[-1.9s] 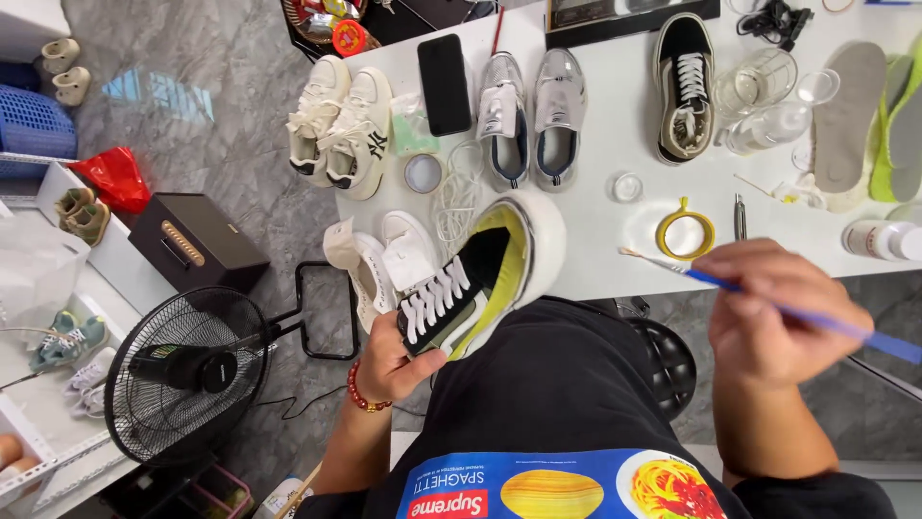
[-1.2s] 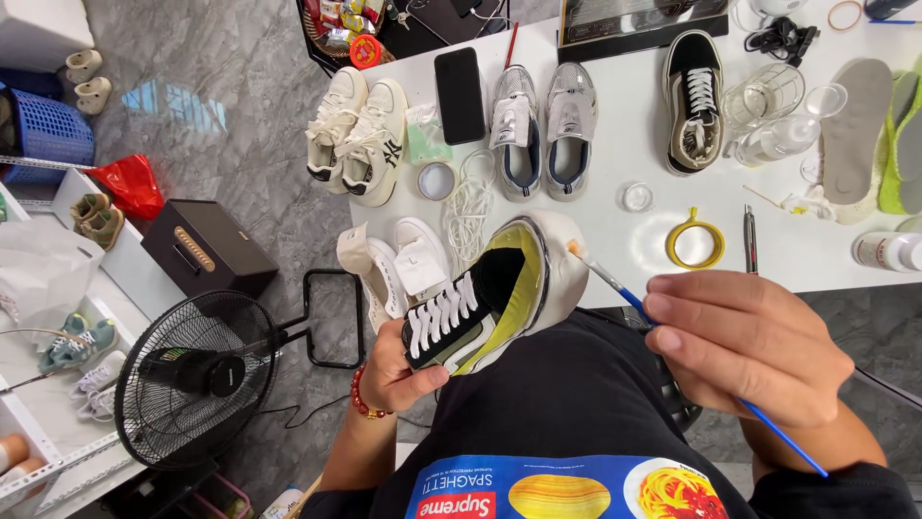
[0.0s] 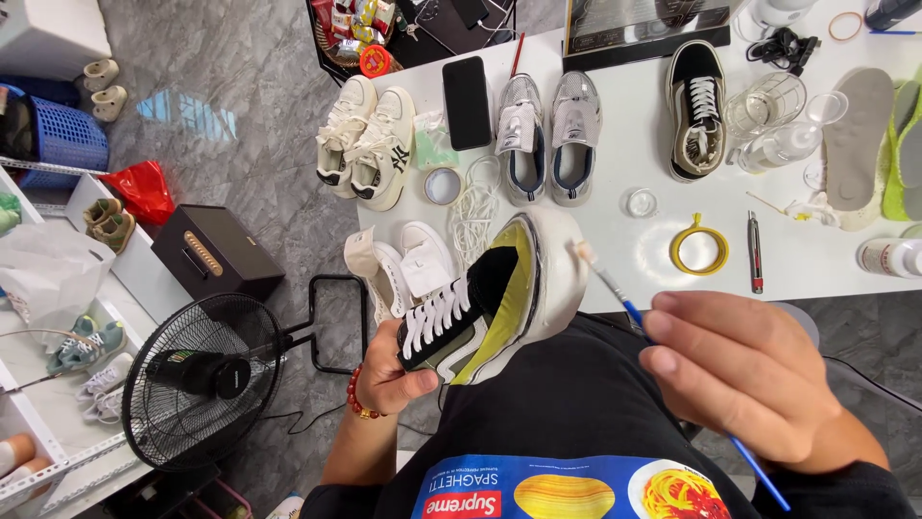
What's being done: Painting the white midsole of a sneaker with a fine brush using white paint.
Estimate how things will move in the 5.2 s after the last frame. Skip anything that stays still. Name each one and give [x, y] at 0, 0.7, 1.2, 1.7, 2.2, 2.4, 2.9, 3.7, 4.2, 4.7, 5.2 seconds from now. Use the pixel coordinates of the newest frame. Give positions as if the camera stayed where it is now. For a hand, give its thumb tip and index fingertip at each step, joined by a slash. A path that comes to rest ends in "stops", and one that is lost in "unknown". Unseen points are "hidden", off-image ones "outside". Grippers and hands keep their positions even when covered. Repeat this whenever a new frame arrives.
black and olive sneaker with yellow masking tape: [496, 297] [491, 290] [498, 325] [494, 335] [491, 338] [493, 343] [510, 346] [515, 338] [521, 338] [513, 316] [514, 247]
fine paintbrush with blue handle: [680, 372] [619, 412] [767, 247] [758, 413] [766, 453] [789, 362] [797, 350] [809, 380] [787, 413] [796, 419] [683, 354]
left hand: [435, 381]/[455, 351] [431, 376]/[449, 351] [445, 397]/[457, 362] [445, 402]/[452, 363] [445, 405]/[453, 369] [448, 404]/[454, 373] [459, 402]/[469, 379] [457, 393]/[465, 366] [457, 390]/[473, 367] [460, 379]/[473, 350] [459, 340]/[473, 309]
right hand: [653, 342]/[661, 342] [622, 410]/[613, 396] [717, 292]/[707, 267] [697, 400]/[708, 386] [722, 440]/[734, 430] [757, 363]/[747, 344] [741, 350]/[732, 333] [798, 393]/[786, 366] [737, 408]/[756, 393] [791, 430]/[802, 410] [651, 303]/[646, 307]

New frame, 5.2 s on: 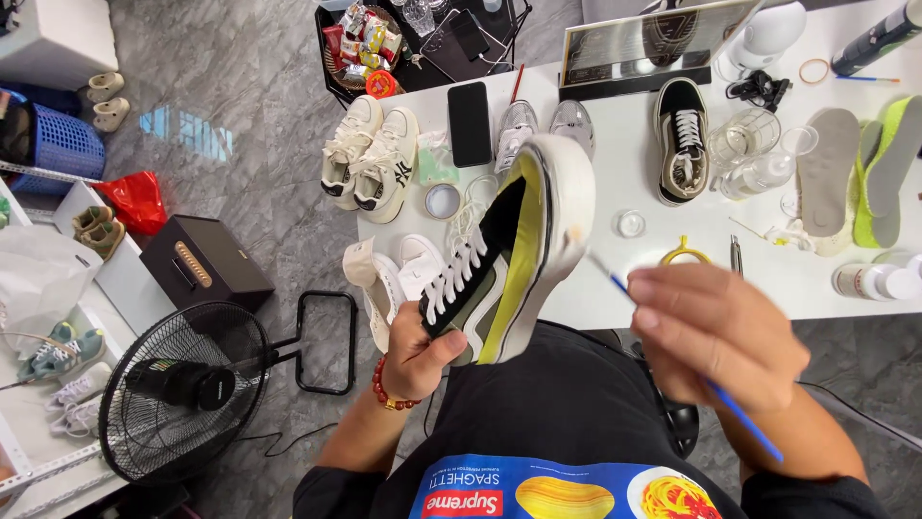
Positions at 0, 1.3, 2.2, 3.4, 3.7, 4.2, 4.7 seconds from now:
black and olive sneaker with yellow masking tape: [514, 252] [505, 248] [493, 243] [478, 235] [475, 240] [479, 251] [489, 257]
fine paintbrush with blue handle: [677, 346] [682, 262] [648, 349] [653, 354] [663, 383] [658, 384] [657, 350]
left hand: [458, 339]/[472, 311] [434, 296]/[478, 281] [433, 278]/[473, 280] [431, 299]/[450, 348] [437, 334]/[455, 378] [438, 359]/[456, 402] [438, 374]/[463, 406]
right hand: [647, 300]/[643, 300] [638, 260]/[633, 259] [609, 329]/[604, 315] [592, 342]/[594, 328] [599, 360]/[604, 344] [608, 374]/[598, 351] [619, 335]/[619, 322]

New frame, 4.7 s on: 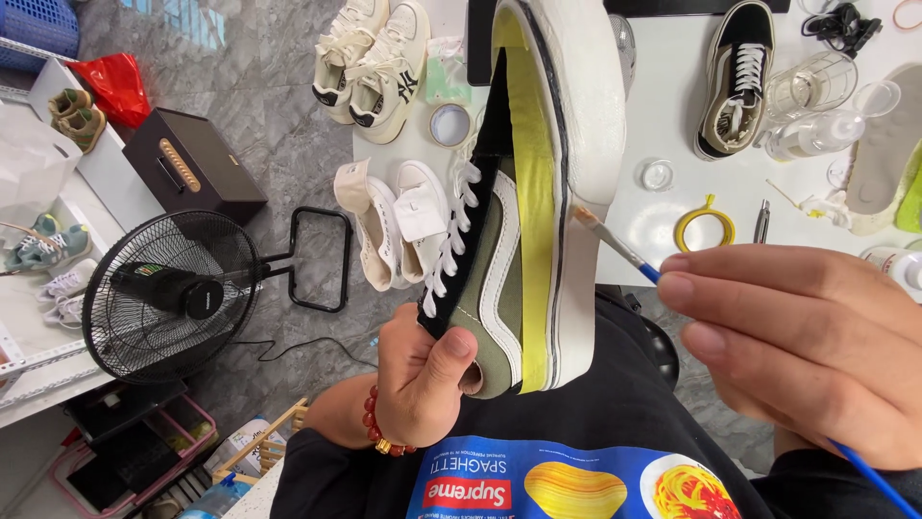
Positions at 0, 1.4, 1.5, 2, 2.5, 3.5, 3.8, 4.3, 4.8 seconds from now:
black and olive sneaker with yellow masking tape: [530, 209] [591, 198] [610, 204] [660, 227] [649, 230] [644, 230] [608, 206] [598, 183] [632, 186]
fine paintbrush with blue handle: [742, 356] [809, 397] [821, 392] [841, 403] [829, 408] [878, 338] [875, 327] [847, 322] [843, 332]
left hand: [459, 341]/[480, 373] [540, 284]/[526, 326] [557, 306]/[541, 340] [580, 387]/[575, 377] [566, 404]/[563, 390] [565, 408]/[562, 389] [542, 346]/[535, 347] [590, 273]/[597, 227] [626, 224]/[626, 164]
right hand: [686, 327]/[704, 319] [805, 400]/[831, 386] [821, 389]/[841, 379] [838, 413]/[870, 390] [859, 416]/[898, 407] outside outside [848, 315]/[837, 320] [837, 316]/[825, 320]

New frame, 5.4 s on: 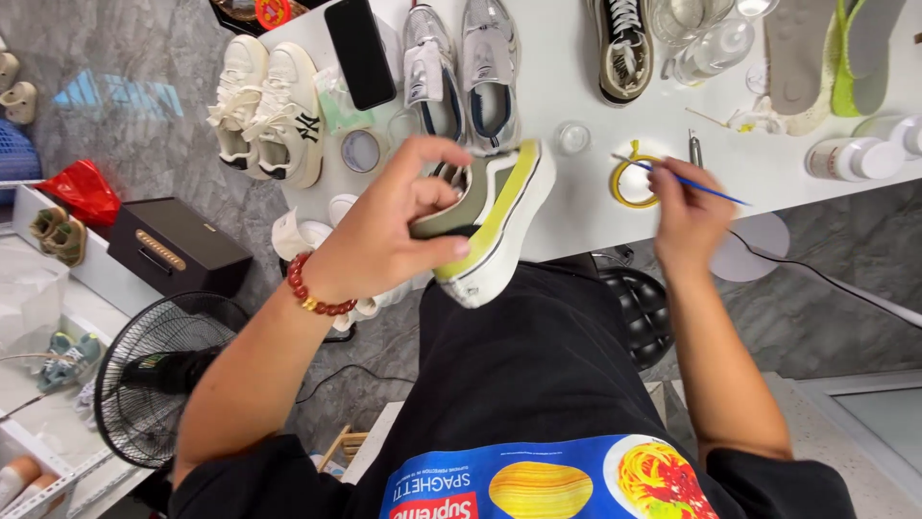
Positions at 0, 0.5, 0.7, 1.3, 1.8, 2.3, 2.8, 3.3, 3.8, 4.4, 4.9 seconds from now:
black and olive sneaker with yellow masking tape: [490, 219] [431, 236] [422, 256] [391, 283] [329, 264] [325, 269] [329, 264] [342, 277] [352, 282] [341, 268] [333, 265]
fine paintbrush with blue handle: [680, 179] [603, 138] [625, 141] [670, 299] [617, 333] [592, 371] [602, 389] [615, 412] [587, 416] [613, 421] [596, 446]
left hand: [467, 244]/[464, 169] [425, 302]/[406, 238] [406, 293]/[386, 261] [402, 347]/[362, 325] [245, 303]/[227, 292] [217, 306]/[207, 317] [219, 308]/[206, 329] [228, 314]/[219, 340] [248, 318]/[238, 341] [231, 311]/[221, 337] [227, 308]/[218, 333]
right hand: [660, 171]/[664, 163] [585, 138]/[589, 135] [617, 133]/[616, 134] [679, 308]/[690, 278] [573, 319]/[602, 306] [548, 331]/[564, 345] [555, 340]/[558, 351] [565, 347]/[567, 362] [525, 363]/[535, 377] [550, 365]/[555, 374] [536, 386]/[532, 389]

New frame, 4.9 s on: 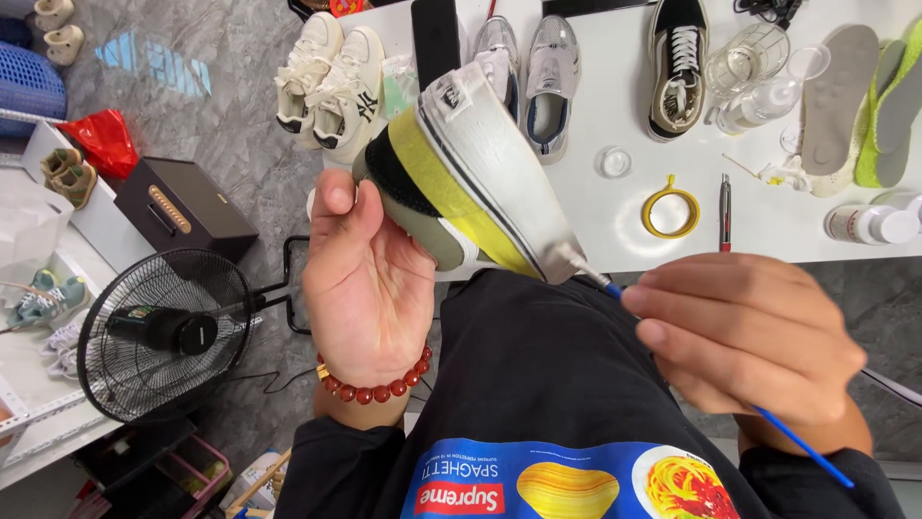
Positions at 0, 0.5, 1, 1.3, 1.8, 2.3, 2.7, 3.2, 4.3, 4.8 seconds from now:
black and olive sneaker with yellow masking tape: [464, 176] [465, 169] [462, 168] [450, 162] [449, 156] [486, 133] [501, 172] [482, 136] [478, 171] [468, 185]
fine paintbrush with blue handle: [706, 369] [702, 345] [643, 338] [668, 359] [737, 314] [819, 214] [651, 161] [683, 153] [708, 265] [724, 300]
left hand: [356, 194]/[344, 213] [355, 186]/[343, 214] [360, 186]/[345, 213] [351, 179]/[339, 207] [371, 184]/[364, 205] [481, 193]/[458, 103] [464, 174]/[480, 158] [492, 181]/[495, 150] [416, 198]/[381, 184] [392, 211]/[358, 192]
right hand: [643, 316]/[647, 312] [644, 291]/[656, 304] [588, 295]/[594, 298] [606, 303]/[617, 313] [684, 263]/[698, 262] [799, 196]/[795, 200] [641, 158]/[644, 157] [677, 145]/[675, 146] [642, 235]/[646, 228] [653, 264]/[659, 257]

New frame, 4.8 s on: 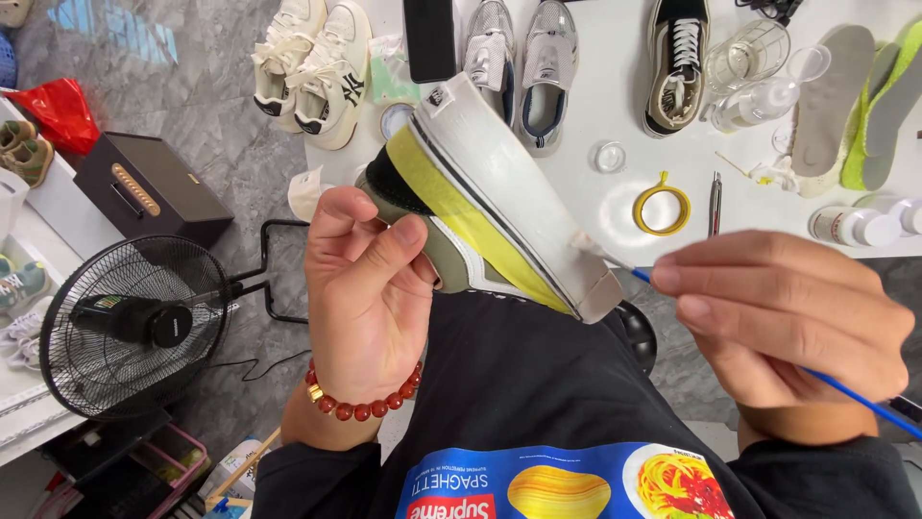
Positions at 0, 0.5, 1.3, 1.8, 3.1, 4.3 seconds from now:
black and olive sneaker with yellow masking tape: [483, 202] [481, 200] [473, 190] [463, 188] [431, 220] [434, 226]
fine paintbrush with blue handle: [749, 337] [774, 369] [738, 398] [687, 410] [686, 388] [651, 385]
left hand: [401, 225]/[367, 206] [389, 223]/[359, 208] [387, 228]/[349, 213] [381, 224]/[346, 209] [369, 276]/[330, 257] [410, 307]/[370, 297]
right hand: [674, 294]/[684, 290] [709, 324]/[725, 326] [670, 330]/[686, 330] [637, 366]/[649, 357] [652, 377]/[668, 389] [639, 415]/[628, 406]

